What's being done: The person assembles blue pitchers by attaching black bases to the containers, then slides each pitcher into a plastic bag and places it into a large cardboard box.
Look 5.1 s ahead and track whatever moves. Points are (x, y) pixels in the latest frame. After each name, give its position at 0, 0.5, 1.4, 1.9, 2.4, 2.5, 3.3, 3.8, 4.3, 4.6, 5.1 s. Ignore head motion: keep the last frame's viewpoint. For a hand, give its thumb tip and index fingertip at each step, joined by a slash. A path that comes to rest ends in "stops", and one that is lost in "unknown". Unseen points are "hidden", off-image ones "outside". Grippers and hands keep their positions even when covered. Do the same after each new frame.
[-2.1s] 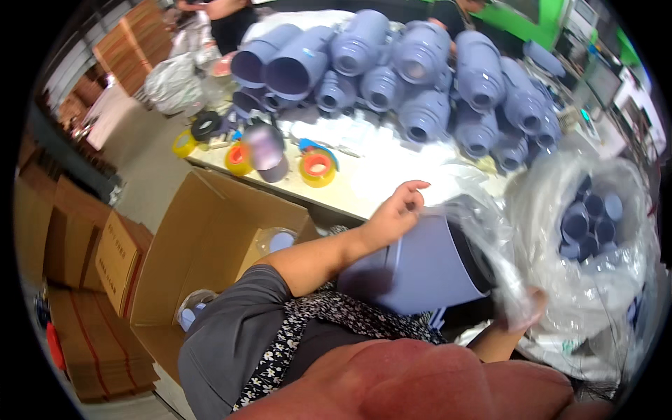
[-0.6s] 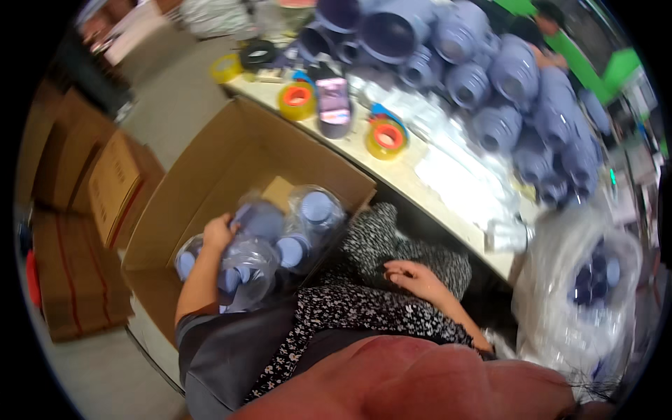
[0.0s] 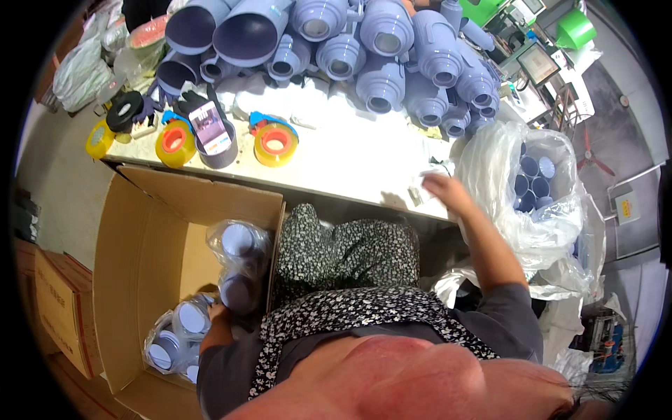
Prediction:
blue pitcher: (437, 48) (448, 46) (326, 202) (316, 203) (319, 157) (332, 191) (333, 193) (371, 229) (394, 240) (399, 237) (394, 233)
blue cup lid: hidden hidden hidden (529, 180) (353, 264) (337, 271) (304, 259) hidden hidden hidden hidden
black round base: hidden hidden hidden hidden hidden hidden hidden (403, 273) (452, 220) (452, 220) (442, 199)
left hand: (226, 308)/(224, 307) (213, 298)/(211, 289) (296, 217)/(292, 217) (272, 216)/(279, 220) (291, 182)/(294, 177) (304, 206)/(302, 196) (293, 195)/(296, 192) (324, 227)/(325, 212) (342, 241)/(342, 220) (345, 241)/(347, 219) (351, 245)/(352, 228)
right hand: (426, 185)/(425, 176) (461, 74)/(457, 80) (515, 166)/(519, 168) (514, 180)/(514, 186) (370, 272)/(369, 264) (412, 269)/(413, 261) (450, 308)/(455, 302) (410, 285)/(417, 262) (451, 248)/(459, 224) (456, 244)/(461, 222) (450, 220)/(449, 203)

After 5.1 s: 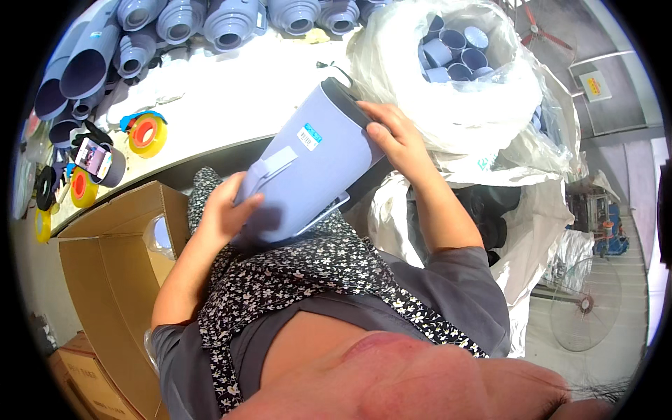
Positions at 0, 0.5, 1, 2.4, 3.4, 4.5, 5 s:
blue pitcher: (307, 168) (275, 151) (295, 161) (307, 159) (300, 157) (293, 155) (258, 133)
black round base: (350, 105) (295, 74) (346, 97) (348, 117) (339, 113) (322, 102) (257, 54)
clear plastic bag: hidden hidden hidden (242, 78) (247, 89) (311, 119) (255, 122)
left hand: (262, 203)/(259, 182) (289, 231)/(281, 208) (230, 183)/(229, 169) (251, 176)/(257, 157) (239, 179)/(248, 162) (233, 92)/(236, 95) (242, 196)/(223, 178)
right hand: (369, 128)/(362, 106) (297, 91)/(297, 68) (386, 96)/(367, 103) (394, 121)/(376, 129) (250, 96)/(252, 96) (371, 176)/(366, 175) (294, 228)/(293, 221)

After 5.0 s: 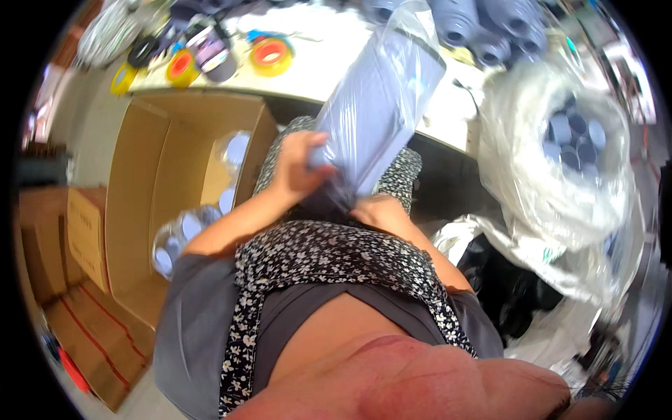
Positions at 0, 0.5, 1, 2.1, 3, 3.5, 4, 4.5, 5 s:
blue pitcher: (376, 115) (232, 138) (198, 200) (192, 196) stops
black round base: (414, 47) (301, 33) hidden hidden hidden hidden hidden hidden hidden
clear plastic bag: (380, 105) (242, 138) (201, 207) (192, 193) stops
left hand: (333, 161)/(325, 136) (195, 140)/(189, 119) (178, 178)/(171, 173) (260, 140)/(248, 120) (282, 143)/(270, 121) (276, 141)/(267, 121) (274, 143)/(265, 121) (272, 140)/(264, 119) (269, 140)/(262, 120)
right hand: (357, 216)/(360, 210) (335, 203)/(325, 190) (330, 201)/(326, 190) (327, 192)/(327, 186) (320, 194)/(317, 189) (320, 195)/(316, 188) (323, 196)/(319, 187) (327, 189)/(323, 183) (327, 193)/(326, 189)

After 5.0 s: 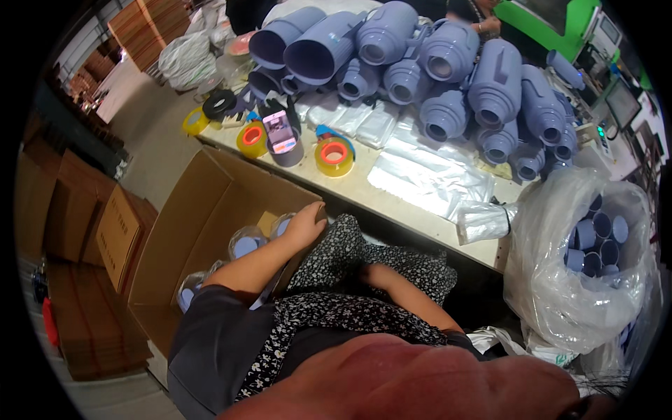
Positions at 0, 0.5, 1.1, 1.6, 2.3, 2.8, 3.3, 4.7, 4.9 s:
left hand: (324, 221)/(321, 203) (316, 218)/(313, 202) (307, 215)/(303, 199) (303, 213)/(298, 198) (310, 215)/(305, 199) (311, 216)/(306, 200) (315, 216)/(310, 200) stops
right hand: (360, 279)/(360, 276) (360, 278)/(361, 277) (360, 278)/(359, 274) (361, 279)/(362, 277) (380, 255)/(370, 245) (547, 385)/(579, 391) (574, 346)/(563, 325) unknown

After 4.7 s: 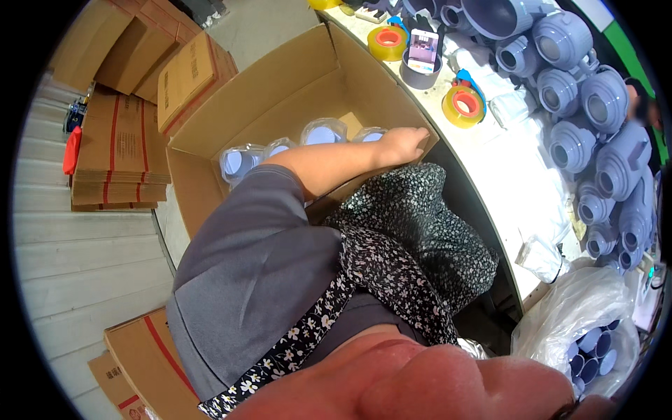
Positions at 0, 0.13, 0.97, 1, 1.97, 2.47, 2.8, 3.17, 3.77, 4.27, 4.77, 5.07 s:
blue pitcher: (622, 160) (622, 160) (626, 163) (625, 160) (472, 203) (473, 181) (514, 150) (480, 185) (489, 249) (499, 279) (491, 269) (494, 265)
blue cup lid: hidden hidden hidden hidden (594, 334) (584, 363) (448, 261) (419, 245) hidden hidden hidden hidden
black round base: hidden hidden hidden hidden hidden hidden hidden hidden (458, 377) (529, 309) (536, 293) (540, 295)
left hand: (421, 152)/(423, 136) (420, 153)/(423, 137) (412, 154)/(417, 136) (410, 154)/(415, 136) (444, 183)/(448, 170) (444, 146)/(447, 153) (476, 129)/(480, 134) (446, 164)/(446, 163) (446, 214)/(457, 204) (452, 245)/(486, 234) (454, 238)/(481, 227) (463, 232)/(473, 221)

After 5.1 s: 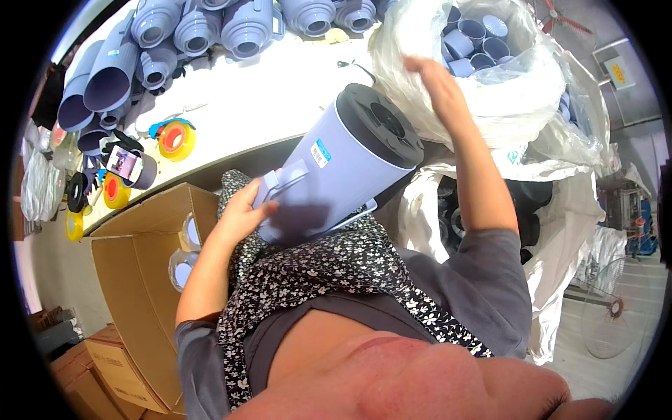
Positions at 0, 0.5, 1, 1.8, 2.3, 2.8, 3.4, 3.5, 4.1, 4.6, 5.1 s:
blue pitcher: (331, 170) (309, 161) (300, 162) (317, 164) (333, 163) (313, 153) stops
black round base: (381, 125) (338, 91) (337, 89) (344, 124) (363, 125) (339, 113) (347, 115) stops
clear plastic bag: hidden hidden hidden hidden (252, 89) (257, 96) (247, 100) (252, 94) (261, 102) (264, 96) (249, 104)
left hand: (277, 202)/(273, 185) (272, 195)/(266, 180) (261, 197)/(260, 186) (284, 207)/(267, 154) (295, 222)/(281, 174) (282, 213)/(268, 167) (271, 118)/(271, 111) (272, 112)/(274, 108) (279, 127)/(283, 122) (281, 124)/(283, 119) (275, 122)/(285, 118)
right hand: (395, 95)/(374, 90) (364, 105)/(350, 89) (341, 111)/(332, 91) (358, 170)/(308, 106) (307, 59)/(293, 69) (270, 84)/(274, 86) (276, 103)/(277, 108) (285, 95)/(285, 101) (320, 120)/(317, 128) (327, 123)/(324, 133) (332, 122)/(330, 133)

